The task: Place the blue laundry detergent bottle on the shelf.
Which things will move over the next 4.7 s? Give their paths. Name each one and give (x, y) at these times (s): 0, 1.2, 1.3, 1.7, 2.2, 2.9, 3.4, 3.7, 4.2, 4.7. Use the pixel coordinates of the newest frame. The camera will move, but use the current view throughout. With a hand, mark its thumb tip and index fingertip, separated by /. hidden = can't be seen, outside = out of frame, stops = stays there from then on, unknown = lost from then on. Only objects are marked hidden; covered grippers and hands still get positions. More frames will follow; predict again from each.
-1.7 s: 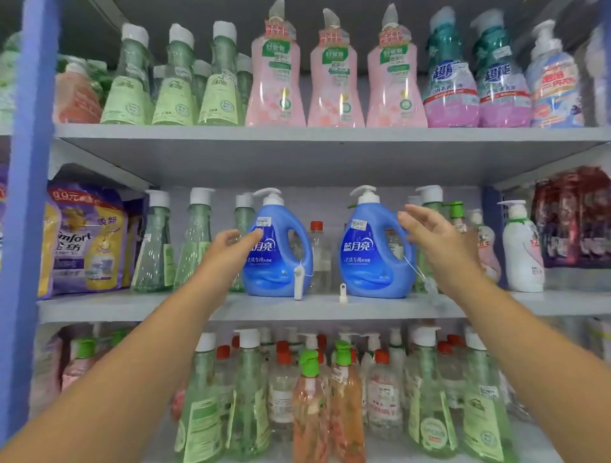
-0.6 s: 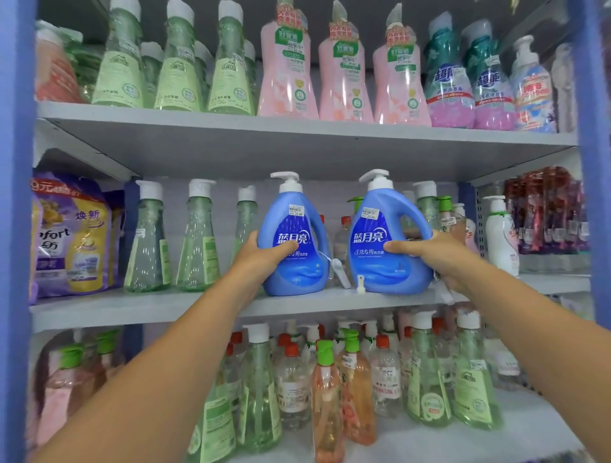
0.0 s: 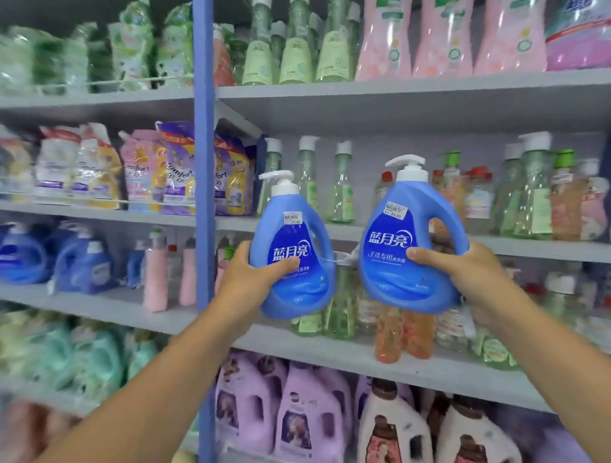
large blue pump detergent bottle: (291, 258) outside outside (39, 277) (77, 273) stops
large blue pump detergent bottle: (412, 248) (87, 290) (95, 284) (118, 282) (131, 278) (138, 274) stops
large blue pump detergent bottle: (21, 258) (21, 258) (21, 258) (21, 258) (21, 258) (21, 264) (41, 267) (46, 271) (43, 270) (35, 268)
large blue pump detergent bottle: hidden hidden hidden hidden outside outside outside (12, 247) (4, 254) (4, 257)
left hand: (299, 263)/(274, 247) outside outside (37, 283)/(33, 270) (61, 277)/(71, 262) (7, 258)/(4, 243) (6, 241)/(0, 233) (19, 248)/(15, 239) (4, 250)/(17, 240) (57, 237)/(64, 231)
right hand: (410, 256)/(414, 240) (59, 293)/(82, 282) (66, 286)/(90, 278) (88, 280)/(110, 275) (104, 269)/(117, 265) (57, 249)/(69, 235) (28, 239)/(40, 237) (40, 238)/(45, 239) (37, 237)/(43, 239) (36, 237)/(34, 230)

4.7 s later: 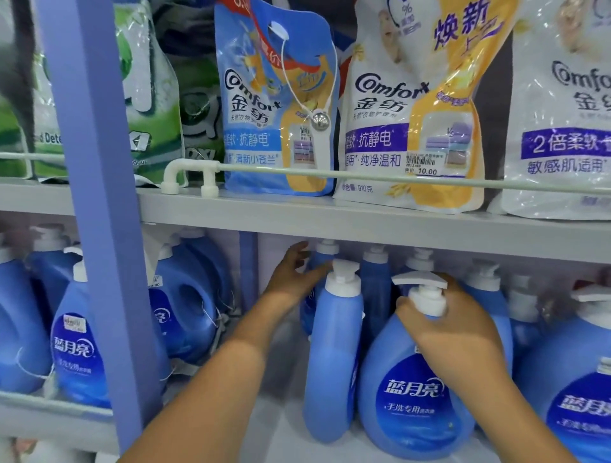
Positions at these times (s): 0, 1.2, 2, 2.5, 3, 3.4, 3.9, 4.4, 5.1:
large blue pump detergent bottle: (417, 382) (383, 368) (303, 337) (278, 324) stops
large blue pump detergent bottle: (333, 361) (315, 335) (275, 271) (301, 272) stops
large blue pump detergent bottle: (318, 286) (282, 280) hidden hidden hidden hidden hidden hidden hidden
large blue pump detergent bottle: (376, 291) (376, 291) (376, 291) (376, 291) (376, 291) (367, 312) (357, 327) (351, 298) (362, 293)
large blue pump detergent bottle: (418, 269) (418, 269) (418, 269) (418, 269) (418, 269) (418, 269) (418, 269) (418, 269) (428, 327)
left hand: (326, 269)/(310, 250) (346, 343)/(308, 284) (249, 290)/(251, 278) (262, 306)/(259, 296) (245, 298)/(253, 299) (274, 322)/(248, 295) (273, 321)/(247, 298) (288, 340)/(248, 300) (389, 352)/(380, 322)
right hand: (401, 296)/(405, 280) (374, 292)/(389, 291) (301, 342)/(326, 306) (272, 334)/(304, 286) (266, 333)/(297, 294) (358, 261)/(370, 255) (347, 257)/(362, 259) (339, 261)/(375, 250) (413, 291)/(426, 263)

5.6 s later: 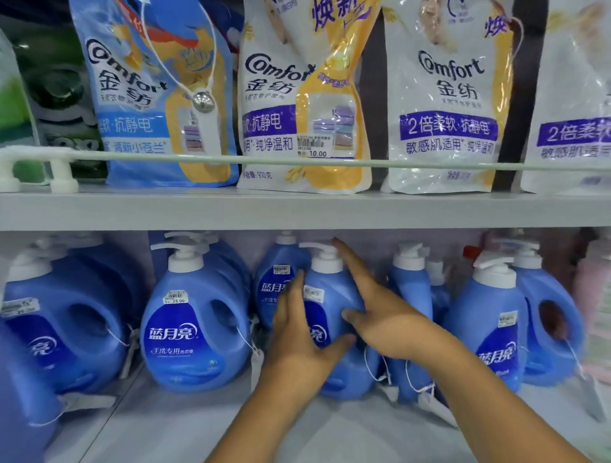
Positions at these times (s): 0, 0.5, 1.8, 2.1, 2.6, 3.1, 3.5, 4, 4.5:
large blue pump detergent bottle: (487, 336) (487, 336) (487, 336) (487, 336) (487, 336) (487, 336) (507, 350) (410, 422) (194, 399)
large blue pump detergent bottle: (542, 323) (542, 323) (542, 323) (542, 323) (542, 323) (542, 323) (540, 323) (513, 357) (319, 372)
large blue pump detergent bottle: (195, 328) (195, 328) (199, 327) (198, 327) (197, 328) (209, 305) stops
large blue pump detergent bottle: (334, 329) (305, 301) (256, 301) (256, 301) (256, 301) (256, 301) hidden hidden hidden
large blue pump detergent bottle: (411, 310) (405, 332) (334, 350) (319, 332) (298, 324) (282, 291) stops
left hand: (356, 334)/(303, 271) (313, 293)/(270, 263) (220, 326)/(161, 299) (220, 328)/(162, 300) (221, 336)/(155, 301) (347, 349)/(317, 306) (492, 349)/(455, 309) (371, 411)/(314, 347) (171, 387)/(131, 327)
right hand: (347, 308)/(334, 240) (392, 276)/(408, 252) (318, 275)/(318, 264) (294, 306)/(293, 260) (279, 332)/(309, 265) (397, 329)/(403, 297) (521, 289)/(531, 269) (488, 334)/(484, 300) (326, 347)/(333, 310)

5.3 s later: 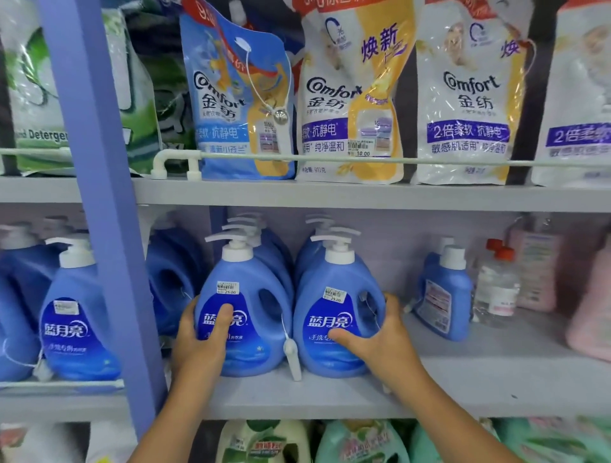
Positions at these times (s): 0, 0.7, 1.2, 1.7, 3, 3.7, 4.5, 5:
large blue pump detergent bottle: (243, 316) (243, 316) (243, 316) (240, 315) (283, 311) stops
small blue detergent bottle with white cap: (447, 299) (447, 299) (447, 299) (447, 299) (452, 316) (456, 318) (466, 311) (470, 311)
small blue detergent bottle with white cap: (433, 267) (433, 267) (433, 267) (433, 267) (441, 277) (447, 282) (459, 275) (456, 281)
left hand: (222, 304)/(205, 294) (208, 300)/(204, 296) (211, 300)/(205, 296) (238, 321)/(192, 297) (444, 329)/(432, 309) (440, 331)/(429, 310) (453, 312)/(427, 287) (478, 310)/(457, 291)
right hand: (332, 336)/(365, 298) (339, 316)/(357, 274) (340, 317)/(364, 284) (375, 317)/(397, 289) (436, 250)/(439, 237) (445, 263)/(426, 252) (464, 324)/(473, 271) (491, 285)/(503, 277)

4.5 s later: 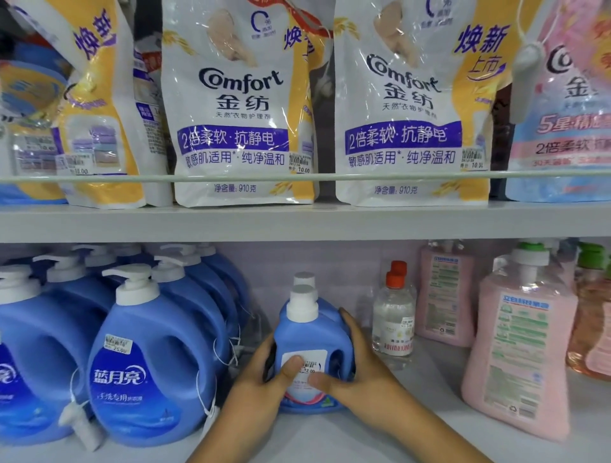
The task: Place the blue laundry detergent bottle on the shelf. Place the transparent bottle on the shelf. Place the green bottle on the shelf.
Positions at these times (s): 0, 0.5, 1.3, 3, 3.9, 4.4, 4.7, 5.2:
transparent bottle with red cap: (392, 323) (393, 321) (375, 386) outside outside outside outside outside
transparent bottle with red cap: (405, 289) (405, 289) (393, 296) hidden outside outside outside outside
left hand: (299, 359)/(289, 324) (308, 360)/(291, 335) (419, 418)/(370, 352) unknown
right hand: (305, 376)/(326, 307) (376, 319)/(388, 309) (371, 300)/(411, 284) unknown

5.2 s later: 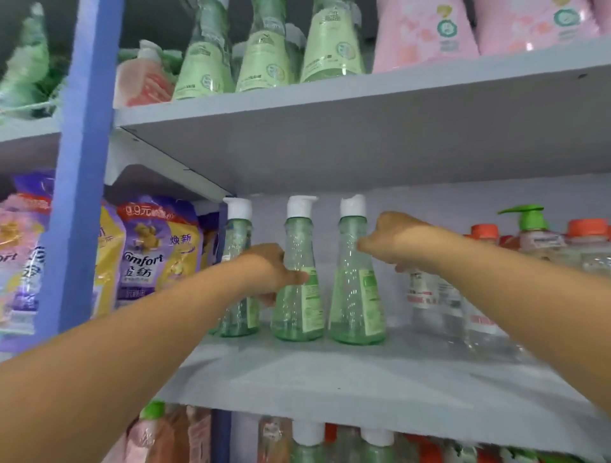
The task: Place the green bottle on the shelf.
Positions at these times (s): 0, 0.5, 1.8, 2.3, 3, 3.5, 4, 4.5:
green conical pump bottle: (299, 279) (304, 277) (284, 278) stops
green conical pump bottle: (356, 280) (356, 279) (355, 279) (355, 279) (326, 279) stops
left hand: (309, 275)/(276, 266) (243, 236)/(231, 233) (255, 256)/(243, 253) (252, 241)/(231, 230) (291, 263)/(283, 257) (290, 268)/(281, 253) (255, 265)/(245, 264) (258, 266)/(245, 264)
right hand: (359, 245)/(376, 249) (337, 255)/(364, 256) (275, 264)/(286, 266) (281, 249)/(300, 251) (323, 267)/(328, 264) (322, 260)/(326, 259) (315, 267)/(327, 269) (316, 268)/(326, 271)

